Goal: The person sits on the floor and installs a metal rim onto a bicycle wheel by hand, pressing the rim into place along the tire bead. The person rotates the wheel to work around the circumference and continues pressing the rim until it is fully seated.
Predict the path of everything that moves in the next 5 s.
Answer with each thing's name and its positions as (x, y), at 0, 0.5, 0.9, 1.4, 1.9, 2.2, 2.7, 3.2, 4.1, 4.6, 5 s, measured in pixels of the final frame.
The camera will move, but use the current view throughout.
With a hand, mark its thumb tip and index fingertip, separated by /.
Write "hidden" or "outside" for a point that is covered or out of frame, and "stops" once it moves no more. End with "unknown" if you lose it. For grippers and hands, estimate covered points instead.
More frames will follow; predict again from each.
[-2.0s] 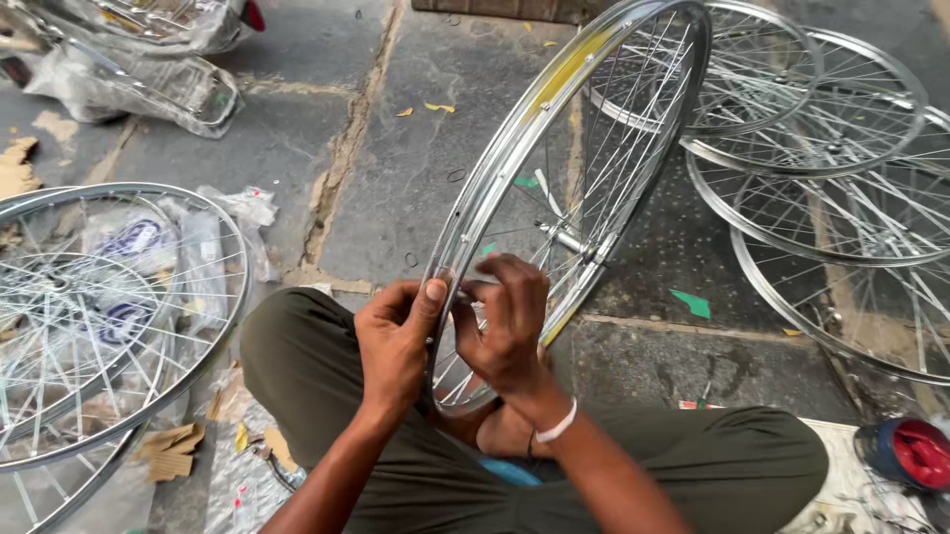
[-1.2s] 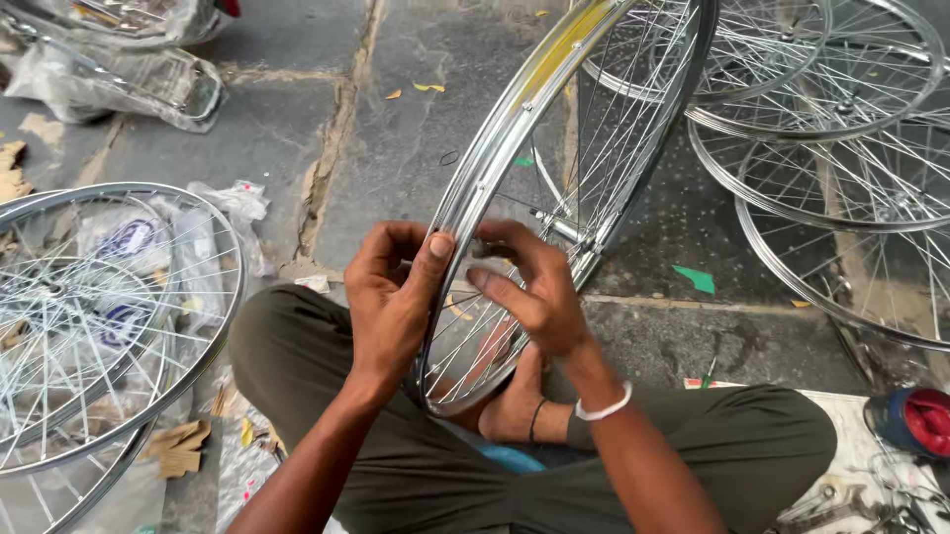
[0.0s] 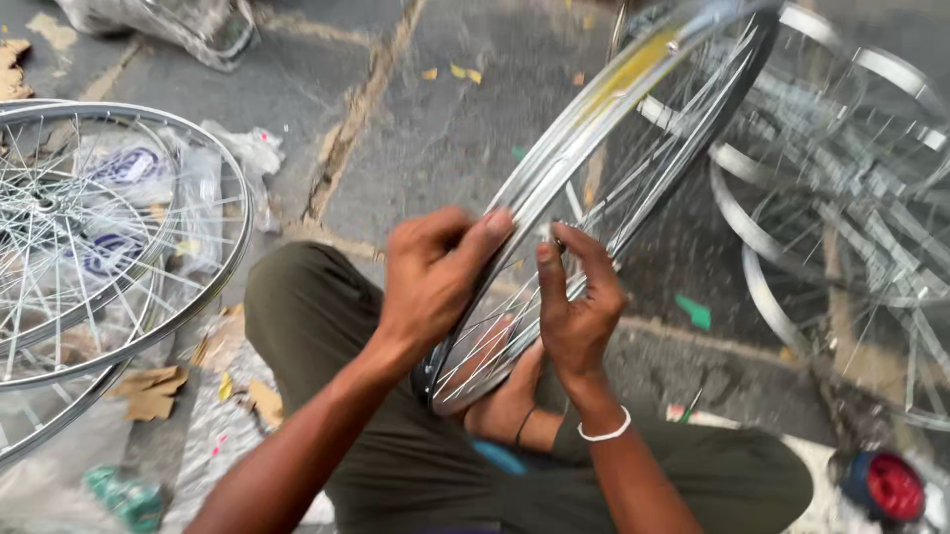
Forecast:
silver spoked bicycle wheel: (601, 200) (604, 213) (591, 223) (597, 224) (598, 225) (604, 231) (609, 217) (605, 219) (601, 229) (596, 238) (600, 225)
small metal spoke key: (554, 242) (525, 258) (502, 270) (514, 262) (508, 269) (504, 274) (497, 281) hidden hidden hidden (512, 299)
left hand: (497, 220)/(479, 257) (484, 262)/(486, 265) (483, 251)/(482, 259) (477, 249)/(479, 245) (482, 250)/(486, 258) (501, 253)/(506, 271) (474, 264)/(459, 294) (464, 274)/(465, 274) (471, 290)/(474, 291) (480, 295)/(481, 298) (476, 291)/(461, 273)
right hand: (547, 251)/(560, 231) (500, 256)/(511, 251) (495, 296)/(498, 265) (520, 265)/(513, 246) (491, 282)/(500, 251) (498, 296)/(529, 281) (493, 291)/(500, 255) (477, 283)/(493, 273) (479, 328)/(476, 291) (495, 307)/(506, 297) (502, 320)/(492, 288)

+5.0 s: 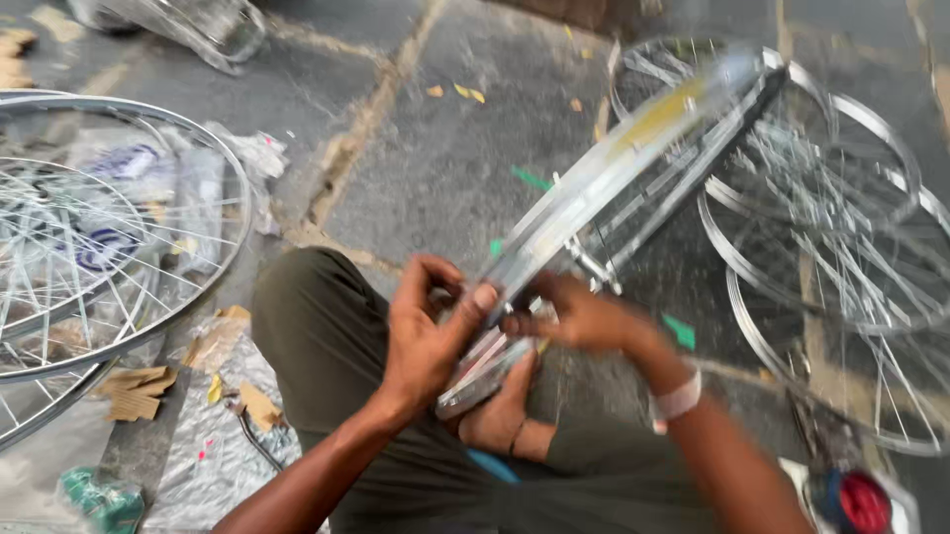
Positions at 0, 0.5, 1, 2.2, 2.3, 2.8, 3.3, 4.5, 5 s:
silver spoked bicycle wheel: (601, 245) (595, 249) (614, 248) (601, 246) (598, 246) (599, 254) (588, 245) (587, 253) (612, 225)
small metal spoke key: (512, 311) (497, 325) hidden hidden hidden hidden (492, 307) hidden (509, 294)
left hand: (484, 301)/(468, 284) (475, 304)/(477, 306) (482, 300)/(485, 297) (474, 297)/(476, 291) (474, 297)/(476, 291) (511, 227)/(497, 239) (474, 281)/(477, 283) (515, 258)/(493, 276) (484, 284)/(471, 299)
right hand: (503, 331)/(493, 301) (495, 342)/(490, 292) (499, 311)/(510, 305) (476, 325)/(473, 295) (486, 324)/(482, 292) (505, 304)/(521, 291) (498, 326)/(481, 285) (507, 319)/(507, 299) (503, 302)/(516, 271)

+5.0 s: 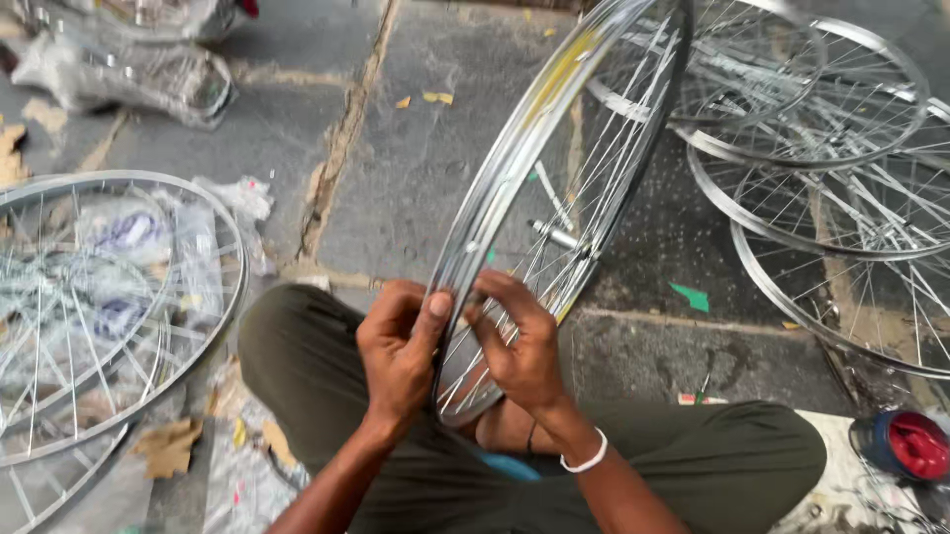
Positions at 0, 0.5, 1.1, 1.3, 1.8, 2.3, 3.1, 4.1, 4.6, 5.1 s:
silver spoked bicycle wheel: (564, 212) (558, 220) (561, 232) (560, 219) (560, 233) (558, 233) (553, 221) (559, 216) (564, 218) (571, 218)
small metal spoke key: (473, 300) (456, 314) hidden hidden hidden hidden (460, 312) (465, 291) (460, 298) (462, 299)
left hand: (444, 295)/(438, 311) (429, 310)/(433, 307) (435, 315)/(449, 317) (445, 313)/(445, 312) (446, 312)/(450, 306) (441, 309)/(447, 309) (427, 311)/(436, 310) (437, 255)/(425, 288) (431, 295)/(434, 291) (432, 293)/(437, 288)
right hand: (469, 309)/(476, 275) (444, 339)/(429, 304) (463, 335)/(468, 313) (473, 326)/(468, 293) (460, 334)/(460, 286) (451, 341)/(462, 314) (451, 330)/(451, 298) (470, 303)/(468, 281) (459, 328)/(446, 292) (457, 320)/(455, 284)

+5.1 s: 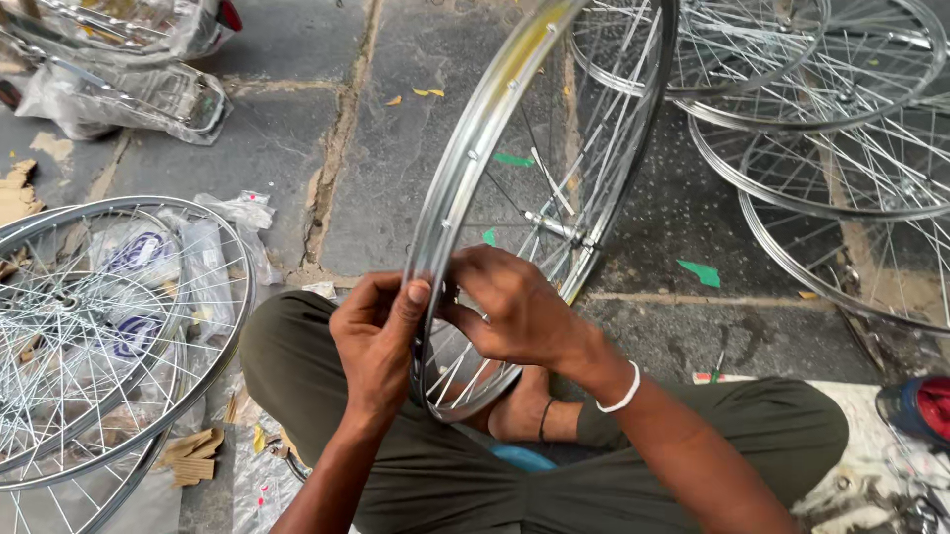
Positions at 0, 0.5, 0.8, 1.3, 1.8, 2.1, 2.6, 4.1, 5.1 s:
silver spoked bicycle wheel: (552, 203) (546, 210) (545, 205) (554, 201) (566, 196) (529, 231) (562, 204) (607, 216) (610, 261)
small metal spoke key: (448, 294) (446, 275) (447, 279) (460, 289) (484, 281) (498, 277) (488, 284) hidden hidden
left hand: (417, 290)/(423, 285) (412, 287)/(419, 284) (415, 289)/(418, 280) (428, 293)/(433, 289) (440, 284)/(447, 286) (423, 236)/(429, 282) (414, 306)/(431, 336) (536, 255)/(548, 265) (584, 243)/(553, 253)
right hand: (446, 315)/(439, 279) (453, 283)/(444, 259) (447, 287)/(440, 260) (449, 321)/(427, 293) (448, 310)/(468, 283) (498, 296)/(515, 277) (481, 308)/(500, 276) (653, 233)/(652, 237) (664, 220)/(647, 221)

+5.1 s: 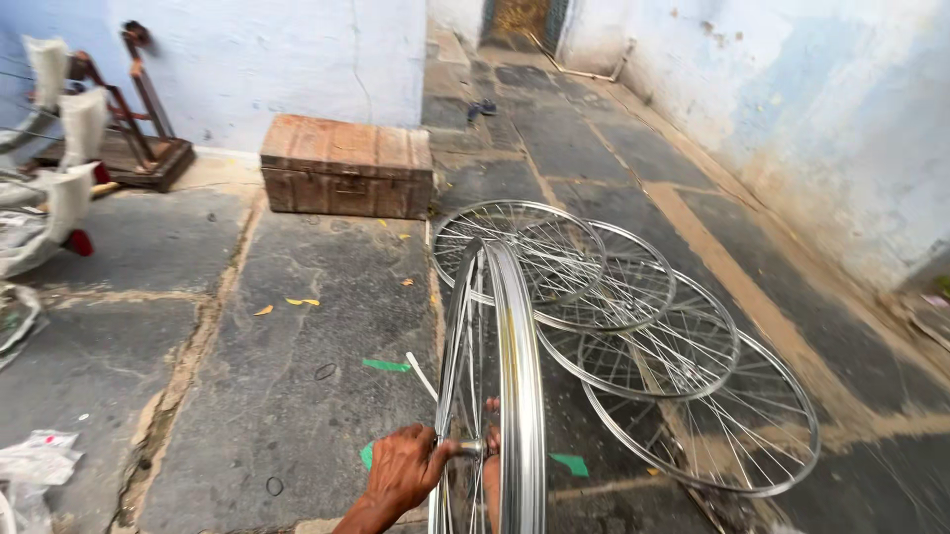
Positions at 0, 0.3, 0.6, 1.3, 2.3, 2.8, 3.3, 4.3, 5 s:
silver spoked bicycle wheel: (482, 438) (471, 452) (465, 470) (457, 483) (440, 251) (493, 172) (434, 339) stops
left hand: (458, 437)/(427, 448) (425, 418)/(425, 444) (422, 432)/(420, 462) (417, 435)/(415, 468) (434, 360)/(418, 338) (562, 261)/(560, 232) (245, 526)/(225, 509) outside (36, 490)/(5, 486)
right hand: (523, 397)/(509, 399) (517, 385)/(502, 387) (517, 392)/(501, 393) (513, 403)/(496, 398) (596, 467)/(578, 471) (584, 484)/(573, 497) unknown

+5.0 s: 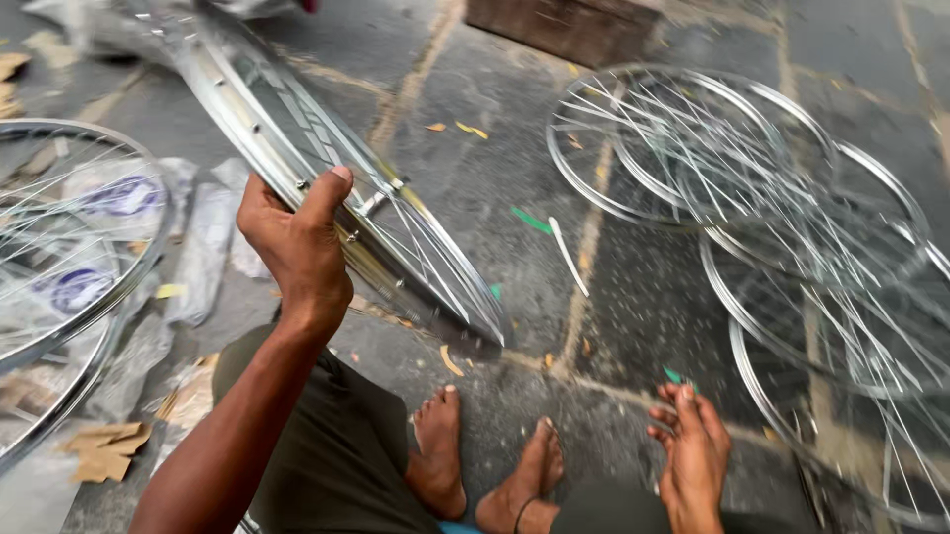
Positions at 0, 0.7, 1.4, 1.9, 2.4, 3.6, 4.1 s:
silver spoked bicycle wheel: (338, 181) (647, 268) (660, 328) (655, 316) (613, 322) (589, 331) (572, 323)
small metal spoke key: (687, 389) hidden hidden (568, 419) (490, 397) (460, 405) (468, 388)
left hand: (338, 169)/(318, 158) (595, 345)/(584, 226) (532, 399)/(502, 374) (494, 439)/(470, 425) (437, 386)/(422, 422) (429, 372)/(432, 371) (425, 379)/(409, 415)
right hand: (686, 392)/(673, 388) (626, 403)/(617, 402) (550, 422)/(558, 435) (556, 435)/(583, 410) (489, 418)/(484, 389) (452, 417)/(465, 381) (450, 404)/(459, 370)

